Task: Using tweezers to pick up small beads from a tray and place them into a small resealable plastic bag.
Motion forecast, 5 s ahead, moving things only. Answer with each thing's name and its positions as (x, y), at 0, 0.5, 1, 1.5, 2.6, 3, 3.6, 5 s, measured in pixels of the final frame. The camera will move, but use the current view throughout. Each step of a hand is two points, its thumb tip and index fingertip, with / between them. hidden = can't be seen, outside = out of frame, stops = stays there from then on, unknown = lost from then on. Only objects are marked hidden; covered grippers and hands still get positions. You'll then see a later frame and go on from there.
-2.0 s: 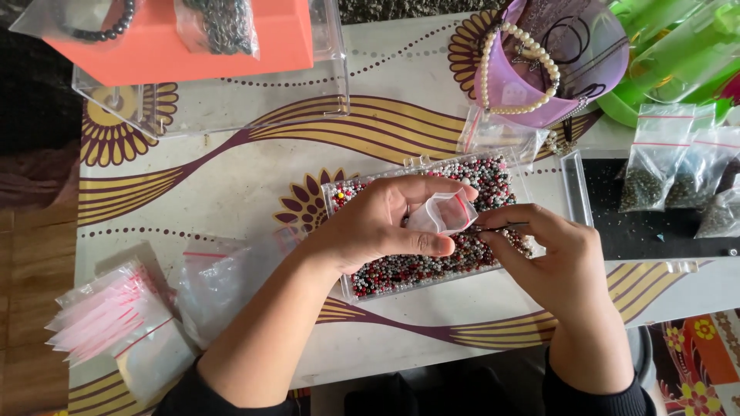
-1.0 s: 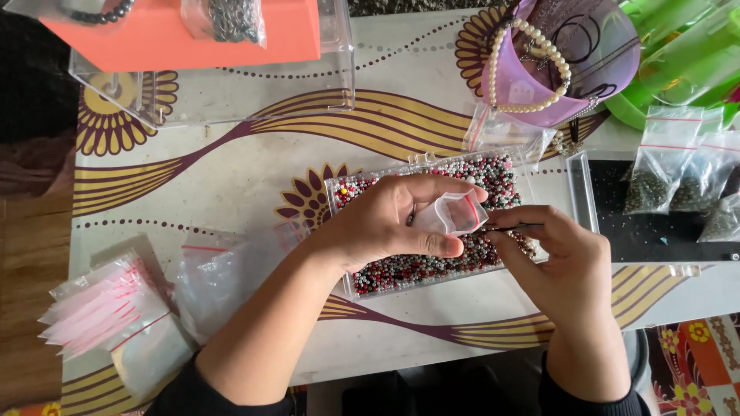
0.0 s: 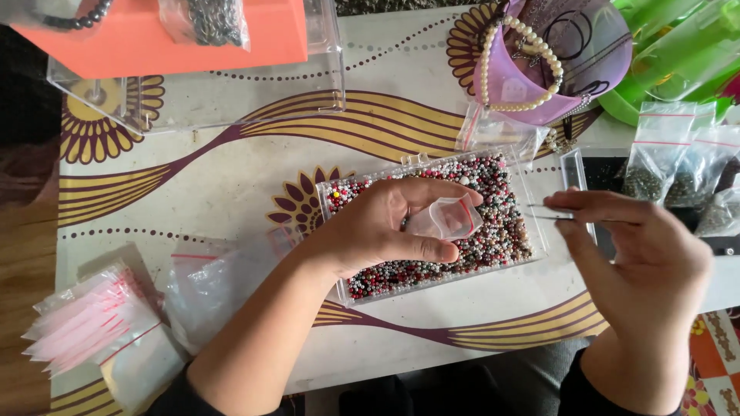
black metal tweezers: (557, 214) (548, 235) (565, 224) (554, 232) (552, 233) (571, 216) (541, 224) (510, 226)
right hand: (562, 225)/(577, 220) (546, 237)/(542, 236) (577, 231)/(588, 239) (553, 233)/(550, 234) (549, 235)/(554, 232) (570, 212)/(596, 234) (526, 221)/(529, 218) (497, 224)/(499, 221)

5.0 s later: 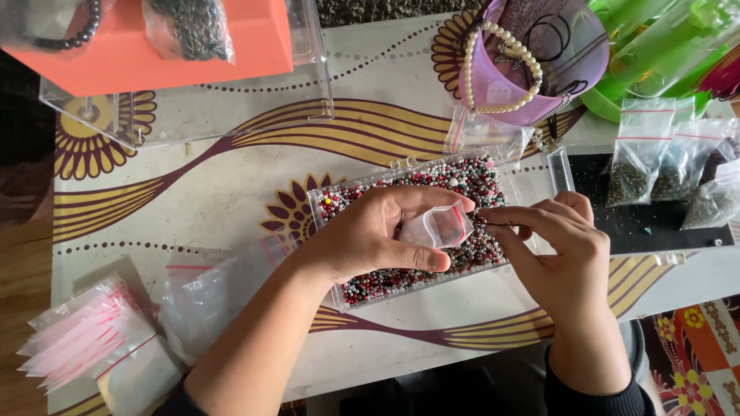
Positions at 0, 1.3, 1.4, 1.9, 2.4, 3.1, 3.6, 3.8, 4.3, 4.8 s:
black metal tweezers: (499, 224) (537, 194) (525, 198) (507, 200) (531, 196) (529, 194) (521, 188) (516, 190) (524, 185) (530, 178)
left hand: (446, 265)/(467, 208) (445, 268)/(467, 210) (442, 266)/(465, 205) (439, 262)/(462, 203) (441, 261)/(461, 200) (436, 258)/(454, 198) stops
right hand: (486, 224)/(489, 220) (534, 199)/(554, 195) (513, 201)/(518, 192) (496, 207)/(494, 199) (524, 200)/(525, 192) (521, 197)/(515, 194) (525, 189)/(514, 184) (520, 193)/(508, 184) (534, 188)/(520, 189) (565, 185)/(541, 188)

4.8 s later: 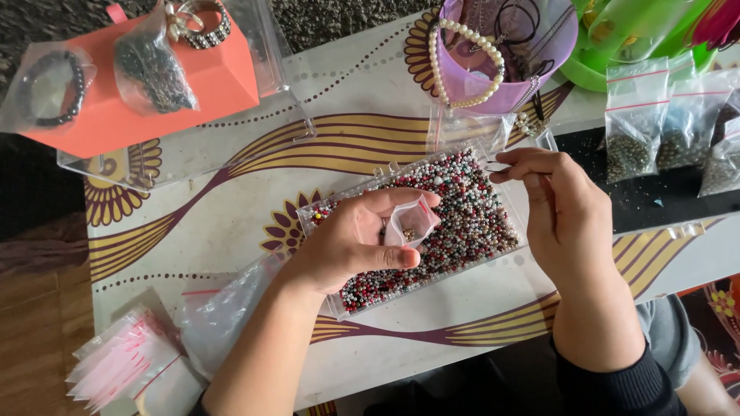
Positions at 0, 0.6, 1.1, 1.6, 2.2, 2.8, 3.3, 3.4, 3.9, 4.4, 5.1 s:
black metal tweezers: (502, 168) (497, 176) (497, 216) (501, 217) (483, 218) (498, 216) (517, 208) (520, 195) (505, 213) stops
right hand: (539, 170)/(515, 176) (516, 175)/(501, 181) (487, 216)/(510, 229) (507, 223)/(515, 223) (490, 219)/(491, 219) (496, 218)/(505, 222) (504, 205)/(556, 214) (530, 200)/(565, 202) (491, 220)/(500, 211) (494, 216)/(522, 226) (494, 225)/(503, 225)

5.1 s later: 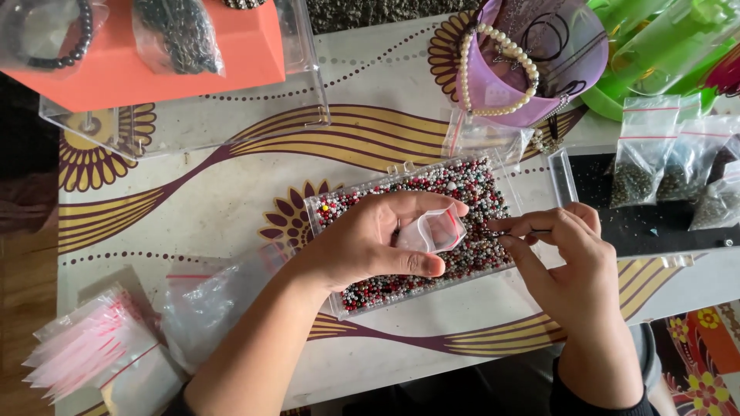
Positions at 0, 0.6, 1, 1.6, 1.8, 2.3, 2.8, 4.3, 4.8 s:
black metal tweezers: (520, 232) (534, 236) (504, 232) (492, 229) (513, 230) (523, 213) (512, 225) (545, 249) (518, 230)
right hand: (508, 238)/(518, 238) (528, 233)/(551, 242) (502, 240)/(513, 241) (490, 226)/(495, 238) (509, 219)/(509, 239) (519, 210)/(541, 219) (506, 227)/(507, 232) (543, 256)/(580, 270) (503, 237)/(513, 238)

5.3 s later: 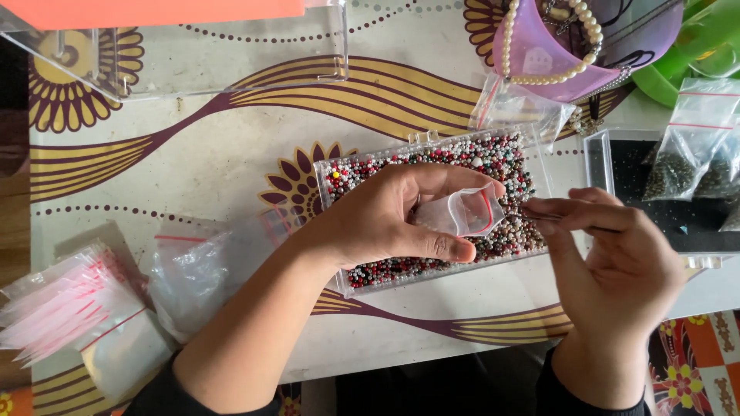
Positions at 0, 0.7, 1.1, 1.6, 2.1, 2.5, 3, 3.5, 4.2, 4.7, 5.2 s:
small clear resealable bag: (461, 211) (460, 211) (460, 212) (459, 212) (462, 212) (446, 206) (443, 200) (444, 192) (450, 198) stops
black metal tweezers: (562, 221) (546, 218) (519, 230) (519, 229) (588, 220) (597, 203) (581, 208) (572, 201) (564, 200) (541, 214) (533, 208)
left hand: (469, 257)/(494, 192) (466, 256)/(494, 191) (465, 254)/(494, 188) (466, 255)/(493, 190) (471, 258)/(494, 192) (447, 243)/(469, 182) (445, 230)/(469, 168) (447, 217)/(472, 167) (454, 226)/(477, 172) (449, 230)/(472, 172) (457, 234)/(477, 173)
right hand: (544, 218)/(562, 225) (534, 222)/(553, 228) (516, 234)/(521, 244) (518, 229)/(526, 243) (580, 214)/(615, 241) (590, 206)/(628, 190) (585, 208)/(604, 189) (585, 204)/(572, 187) (561, 213)/(574, 206) (516, 220)/(532, 207) (509, 217)/(522, 199)

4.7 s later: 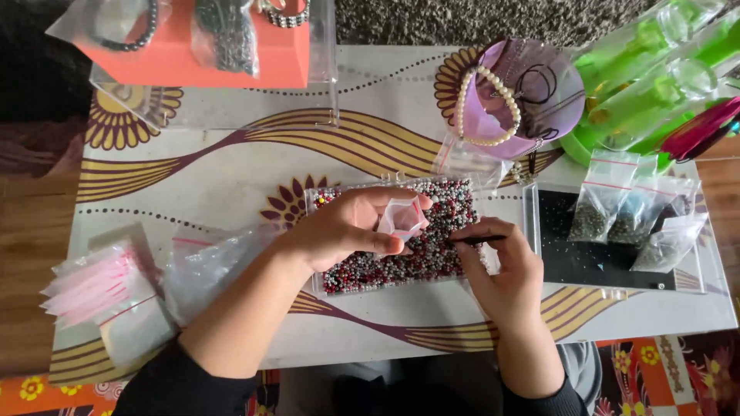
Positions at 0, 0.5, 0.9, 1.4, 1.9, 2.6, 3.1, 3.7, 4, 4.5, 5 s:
black metal tweezers: (476, 239) (470, 234) (499, 230) (487, 234) (467, 235) (452, 235) (494, 235) (480, 241) (493, 231) (470, 233) (451, 232)
right hand: (459, 243)/(469, 233) (454, 240)/(462, 226) (478, 230)/(499, 222) (468, 234)/(486, 228) (466, 236)/(480, 233) (450, 237)/(450, 231) (479, 230)/(513, 243) (470, 243)/(473, 238) (484, 230)/(502, 236) (462, 237)/(480, 230) (432, 235)/(447, 229)

